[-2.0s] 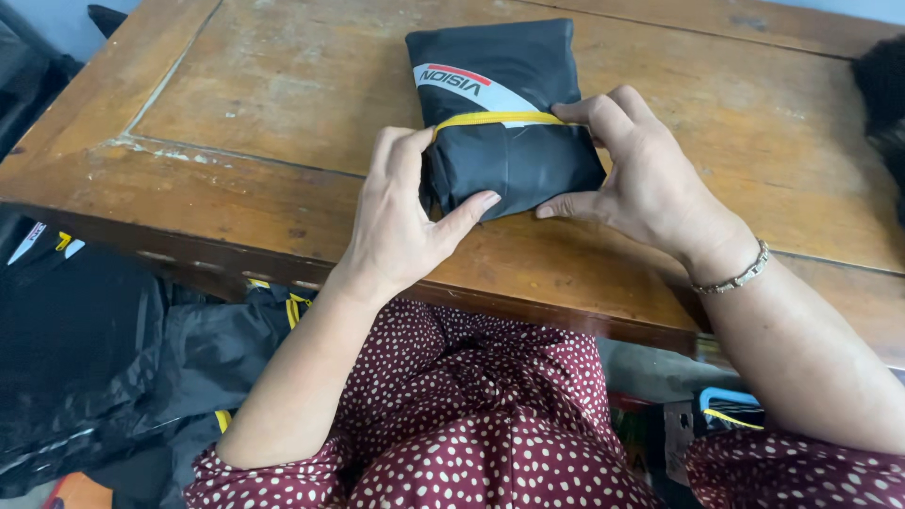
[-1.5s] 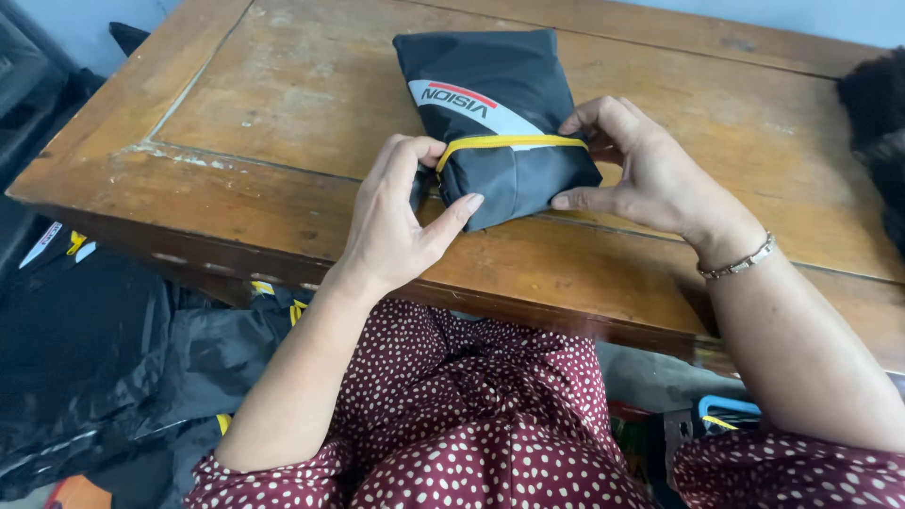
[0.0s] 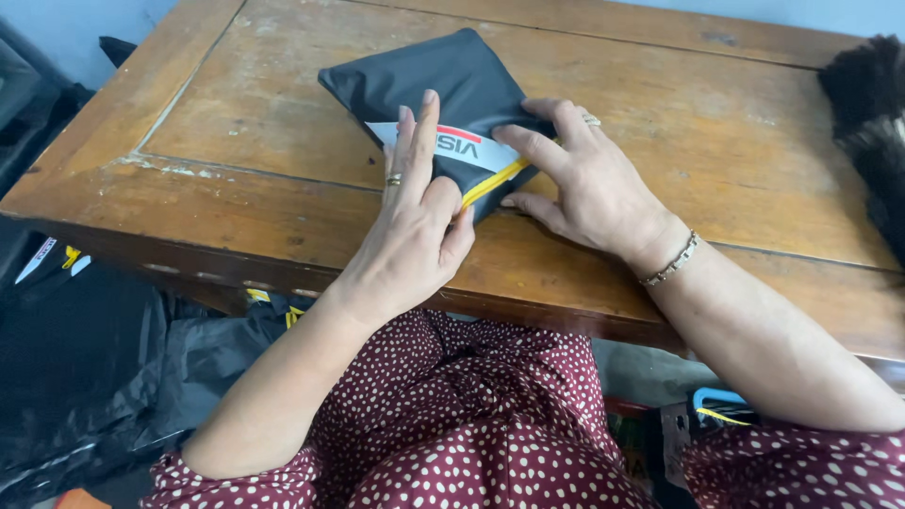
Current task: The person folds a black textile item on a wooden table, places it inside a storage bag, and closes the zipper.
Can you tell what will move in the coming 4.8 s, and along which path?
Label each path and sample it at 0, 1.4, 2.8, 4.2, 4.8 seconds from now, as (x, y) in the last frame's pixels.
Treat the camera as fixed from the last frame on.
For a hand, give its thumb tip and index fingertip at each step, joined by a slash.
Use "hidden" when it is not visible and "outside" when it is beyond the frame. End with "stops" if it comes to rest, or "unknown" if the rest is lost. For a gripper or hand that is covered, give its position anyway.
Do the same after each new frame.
black pouch with yellow zipper: (436, 113) (491, 142) (541, 222) (537, 225) (547, 202)
left hand: (463, 204)/(443, 224) (506, 217)/(500, 123) (580, 151)/(554, 118) (597, 157)/(581, 142) (567, 100)/(539, 99)
right hand: (503, 197)/(499, 130) (536, 190)/(565, 185) (535, 340)/(549, 293) (518, 315)/(513, 292) (632, 191)/(628, 174)

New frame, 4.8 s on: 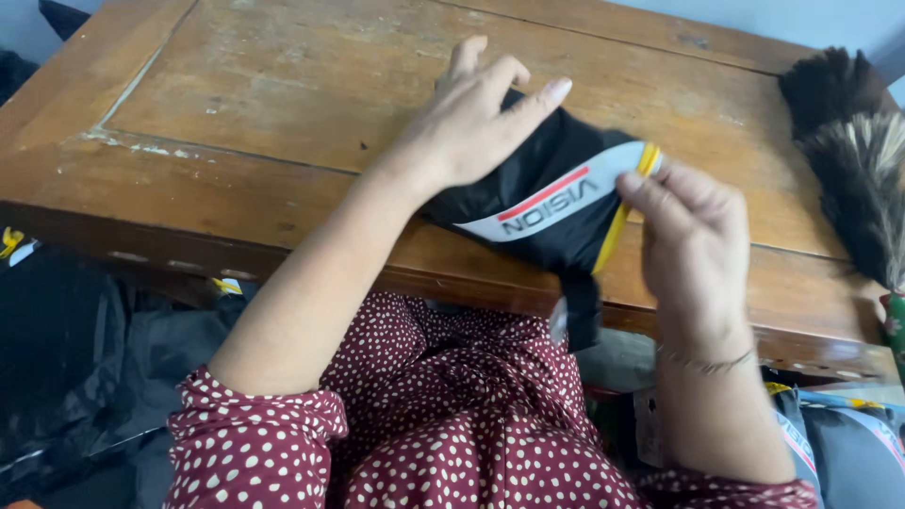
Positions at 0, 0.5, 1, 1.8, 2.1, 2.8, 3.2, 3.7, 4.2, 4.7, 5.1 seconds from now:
black pouch with yellow zipper: (537, 191) (523, 133) (534, 103) (503, 144) (504, 150) (512, 142) (520, 147) (528, 142) (531, 153) (536, 160) (542, 151)
left hand: (561, 90)/(528, 90) (498, 162)/(504, 67) (549, 156)/(498, 19) (483, 91)/(513, 62) (471, 87)/(512, 79) (501, 107)/(523, 93) (491, 118)/(497, 139) (495, 130)/(486, 136) (477, 123)/(474, 128) (487, 148)/(474, 162) (423, 115)/(430, 107)
right hand: (620, 181)/(616, 165) (584, 133)/(604, 158) (593, 93)/(588, 103) (508, 81)/(527, 96) (501, 81)/(523, 97) (421, 119)/(465, 76) (466, 106)/(464, 104) (489, 106)/(479, 88) (490, 95)/(501, 112) (530, 102)/(543, 125) (700, 41)/(714, 49)

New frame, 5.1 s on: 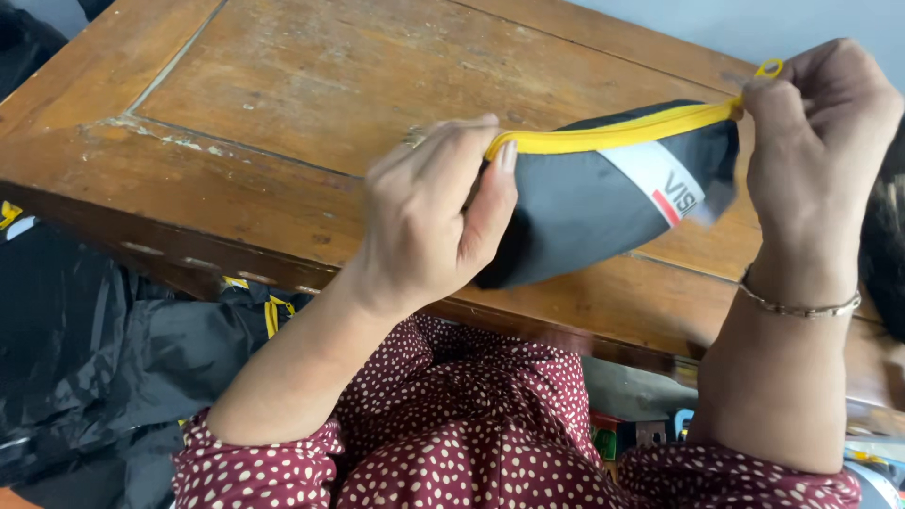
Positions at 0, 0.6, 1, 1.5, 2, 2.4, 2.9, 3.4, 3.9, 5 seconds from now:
black pouch with yellow zipper: (601, 191) (587, 192) (550, 240) (572, 233) (566, 234) (566, 234) (571, 232) stops
left hand: (506, 157)/(507, 145) (581, 132)/(474, 65) (542, 139)/(479, 88) (566, 225)/(575, 149) (579, 237)/(575, 163) (579, 246)/(579, 162) (582, 249)/(580, 166) (584, 253)/(584, 169) stops
right hand: (765, 91)/(781, 101) (687, 61)/(666, 88) (609, 126)/(623, 132) (572, 224)/(589, 151) (565, 248)/(588, 165) (562, 252)/(591, 166) (569, 257)/(598, 167) (572, 263)/(599, 168) stops

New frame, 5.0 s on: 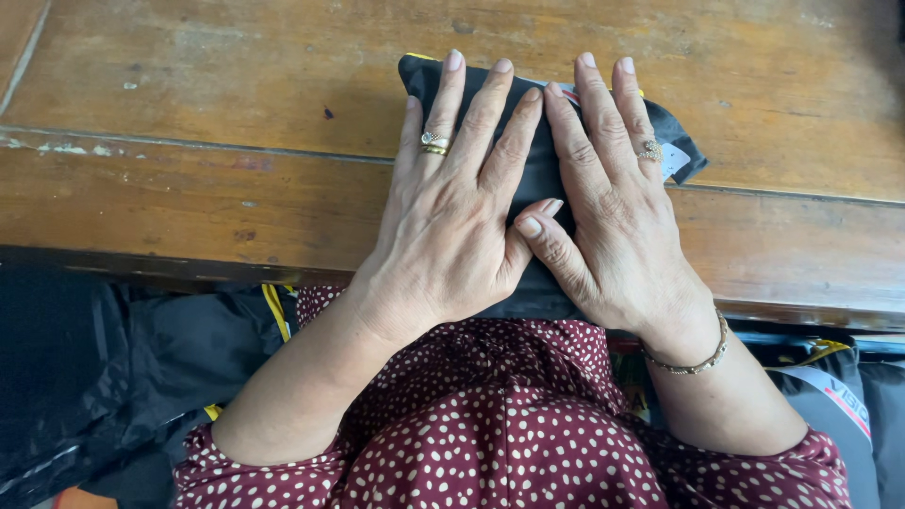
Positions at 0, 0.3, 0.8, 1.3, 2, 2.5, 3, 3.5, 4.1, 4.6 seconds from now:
right hand: (528, 226)/(554, 93) (531, 225)/(553, 94) (531, 225)/(553, 94) (533, 226)/(554, 97) (533, 227)/(555, 96) (533, 228)/(554, 98) (533, 228)/(555, 97) (533, 229)/(554, 98) (540, 235)/(580, 98) (521, 255)/(584, 113)

